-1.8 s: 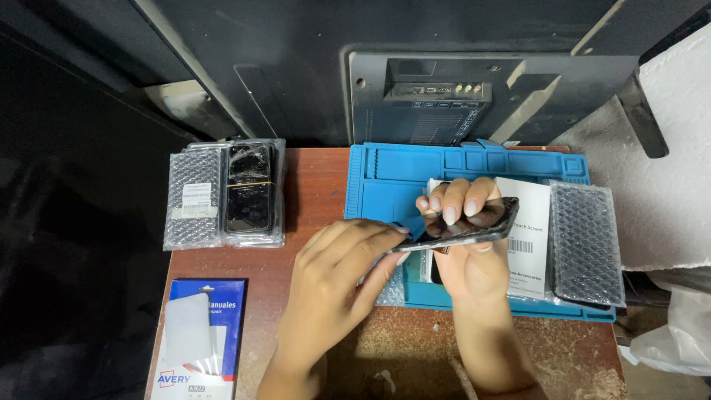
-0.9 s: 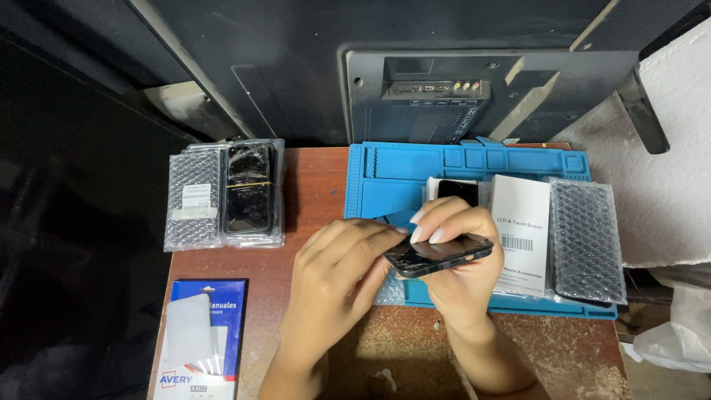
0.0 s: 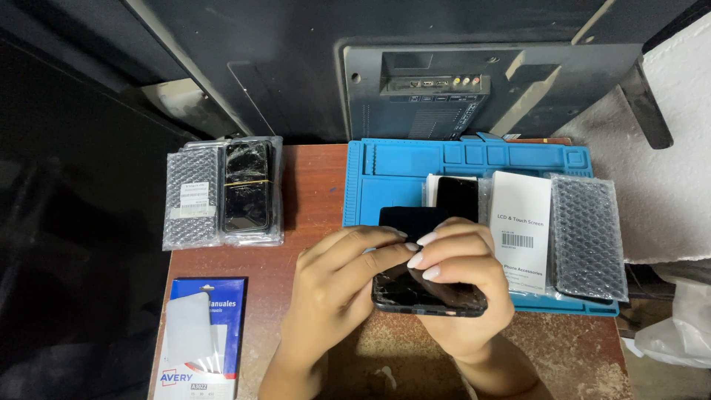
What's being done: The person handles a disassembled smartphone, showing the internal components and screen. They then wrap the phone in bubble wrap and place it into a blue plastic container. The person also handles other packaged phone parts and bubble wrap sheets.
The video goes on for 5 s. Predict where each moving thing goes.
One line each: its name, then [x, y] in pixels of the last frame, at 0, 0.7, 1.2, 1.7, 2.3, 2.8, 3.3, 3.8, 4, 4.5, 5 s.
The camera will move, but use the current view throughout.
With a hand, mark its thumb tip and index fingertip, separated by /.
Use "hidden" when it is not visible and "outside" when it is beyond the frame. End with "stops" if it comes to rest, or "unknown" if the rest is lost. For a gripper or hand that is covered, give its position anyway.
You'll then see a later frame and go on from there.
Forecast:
cracked phone screen assembly: [422, 264] [406, 262] [394, 259] [388, 250] [389, 250] [384, 248] [384, 249] [383, 251] stops
left hand: [384, 262]/[410, 253] [370, 260]/[397, 248] [360, 256]/[388, 245] [351, 254]/[381, 240] [352, 252]/[378, 242] [344, 255]/[376, 244] [350, 255]/[375, 246] [345, 257]/[373, 248] stops
right hand: [426, 277]/[433, 275] [415, 307]/[425, 291] [424, 323]/[427, 298] [430, 318]/[426, 298] [425, 319]/[427, 302] [420, 315]/[420, 298] [419, 320]/[424, 301] [420, 326]/[425, 306] [420, 323]/[421, 306] [415, 328]/[416, 309] [414, 331]/[412, 310]

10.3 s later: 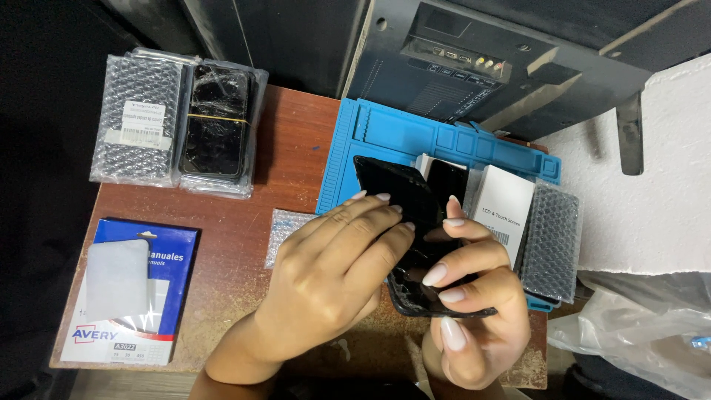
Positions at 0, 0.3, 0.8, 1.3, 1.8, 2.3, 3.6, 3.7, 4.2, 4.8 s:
cracked phone screen assembly: [422, 238] [420, 238] [424, 242] [431, 276] [400, 254] [414, 274] [413, 286] [408, 294] [414, 301] [421, 291]
left hand: [382, 242]/[409, 233] [373, 241]/[408, 231] [368, 239]/[407, 226] [392, 245]/[422, 243] [410, 236]/[414, 239] [398, 259]/[402, 233] [421, 302]/[406, 292] [416, 305]/[400, 291] [412, 292]/[392, 288] [413, 290]/[412, 267]
right hand: [458, 325]/[451, 301] [456, 316]/[449, 301] [453, 305]/[450, 278] [489, 319]/[463, 284] [455, 301]/[460, 270] [466, 304]/[454, 266] [479, 240]/[466, 246] [488, 243]/[474, 246] [513, 328]/[489, 314] [503, 276]/[510, 272]

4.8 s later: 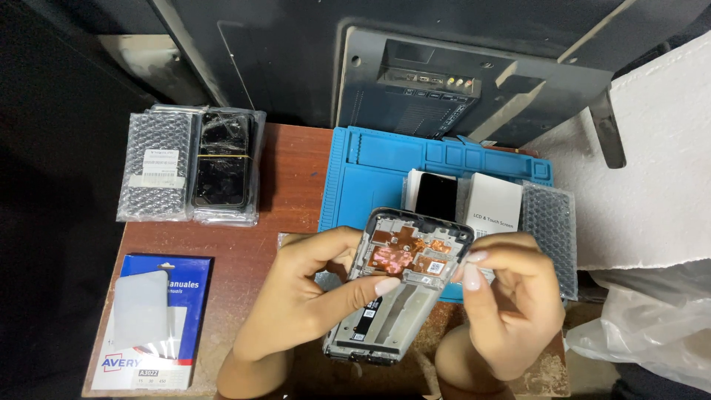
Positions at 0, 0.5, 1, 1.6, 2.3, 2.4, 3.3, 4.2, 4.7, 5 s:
cracked phone screen assembly: [400, 287] [397, 286] [403, 288] [431, 264] [458, 261] [463, 256] [519, 231] [504, 238] [487, 243] [487, 243]
left hand: [390, 285]/[389, 265] [390, 280]/[390, 260] [397, 283]/[396, 266] [392, 283]/[402, 280] [389, 293]/[408, 304] [401, 306]/[411, 311] [404, 364]/[410, 371] [425, 303]/[428, 236] [423, 295]/[406, 281] [428, 292]/[388, 282]
right hand: [474, 268]/[479, 263] [487, 259]/[489, 227] [437, 273]/[424, 241] [462, 254]/[457, 223] [493, 252]/[489, 216] [500, 249]/[491, 223] [560, 224]/[553, 194] [543, 227]/[531, 197] [518, 236]/[508, 205] [520, 236]/[515, 199]

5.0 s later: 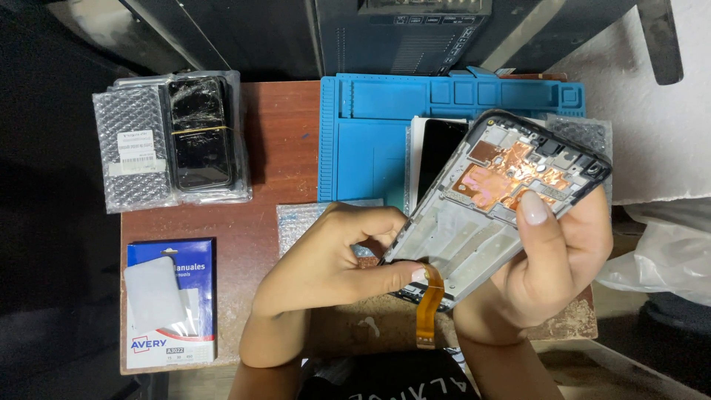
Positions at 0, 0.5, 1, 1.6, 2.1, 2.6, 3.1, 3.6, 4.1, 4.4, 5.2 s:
cracked phone screen assembly: [491, 211] [496, 212] [496, 213] [480, 225] [435, 244] [435, 235] [414, 224] [390, 199] [386, 187] [403, 173] [378, 177]
left hand: [424, 269]/[377, 262] [440, 269]/[409, 271] [441, 259]/[394, 268] [440, 253]/[390, 272] [417, 253]/[355, 282] [414, 263]/[373, 273] [395, 223]/[347, 252] [370, 195]/[355, 219] [371, 199]/[337, 235] [382, 198]/[374, 212] [360, 192]/[360, 193]
right hand: [530, 205]/[526, 152] [532, 195]/[527, 131] [535, 197]/[547, 134] [511, 228]/[530, 181] [473, 227]/[489, 164] [468, 209]/[469, 157] [440, 192]/[426, 156] [433, 188]/[420, 140] [472, 182]/[448, 215] [418, 214]/[399, 212] [424, 243]/[408, 228]

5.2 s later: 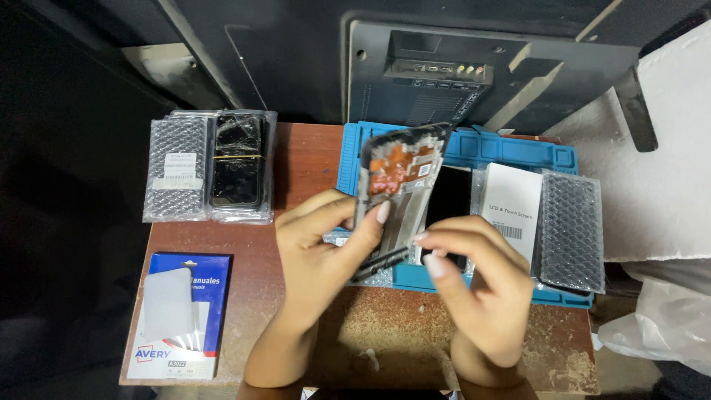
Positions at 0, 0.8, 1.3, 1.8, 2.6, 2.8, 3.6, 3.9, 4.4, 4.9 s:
cracked phone screen assembly: [398, 198] [393, 213] [440, 293] [488, 317] [465, 318] [463, 326] [441, 312] [437, 305] [446, 280] [441, 275]
small bubble wrap pouch: [353, 258] [353, 258] [353, 258] [351, 264] [380, 287] [376, 292] [407, 315] [410, 310] [418, 307] [422, 305]
left hand: [383, 208]/[381, 211] [401, 236]/[419, 219] [397, 326]/[398, 297] [372, 294]/[384, 229] [388, 309]/[374, 254] [385, 317]/[372, 259] [421, 320]/[378, 260] [422, 322]/[367, 263] [423, 317]/[372, 256] [420, 315]/[377, 254]
right hand: [433, 254]/[420, 243] [490, 228]/[423, 195] [465, 319]/[454, 290] [507, 345]/[520, 325] [484, 344]/[483, 323] [483, 354]/[484, 342] [438, 333]/[454, 283] [434, 324]/[455, 283] [452, 308]/[466, 274] [445, 298]/[456, 273]

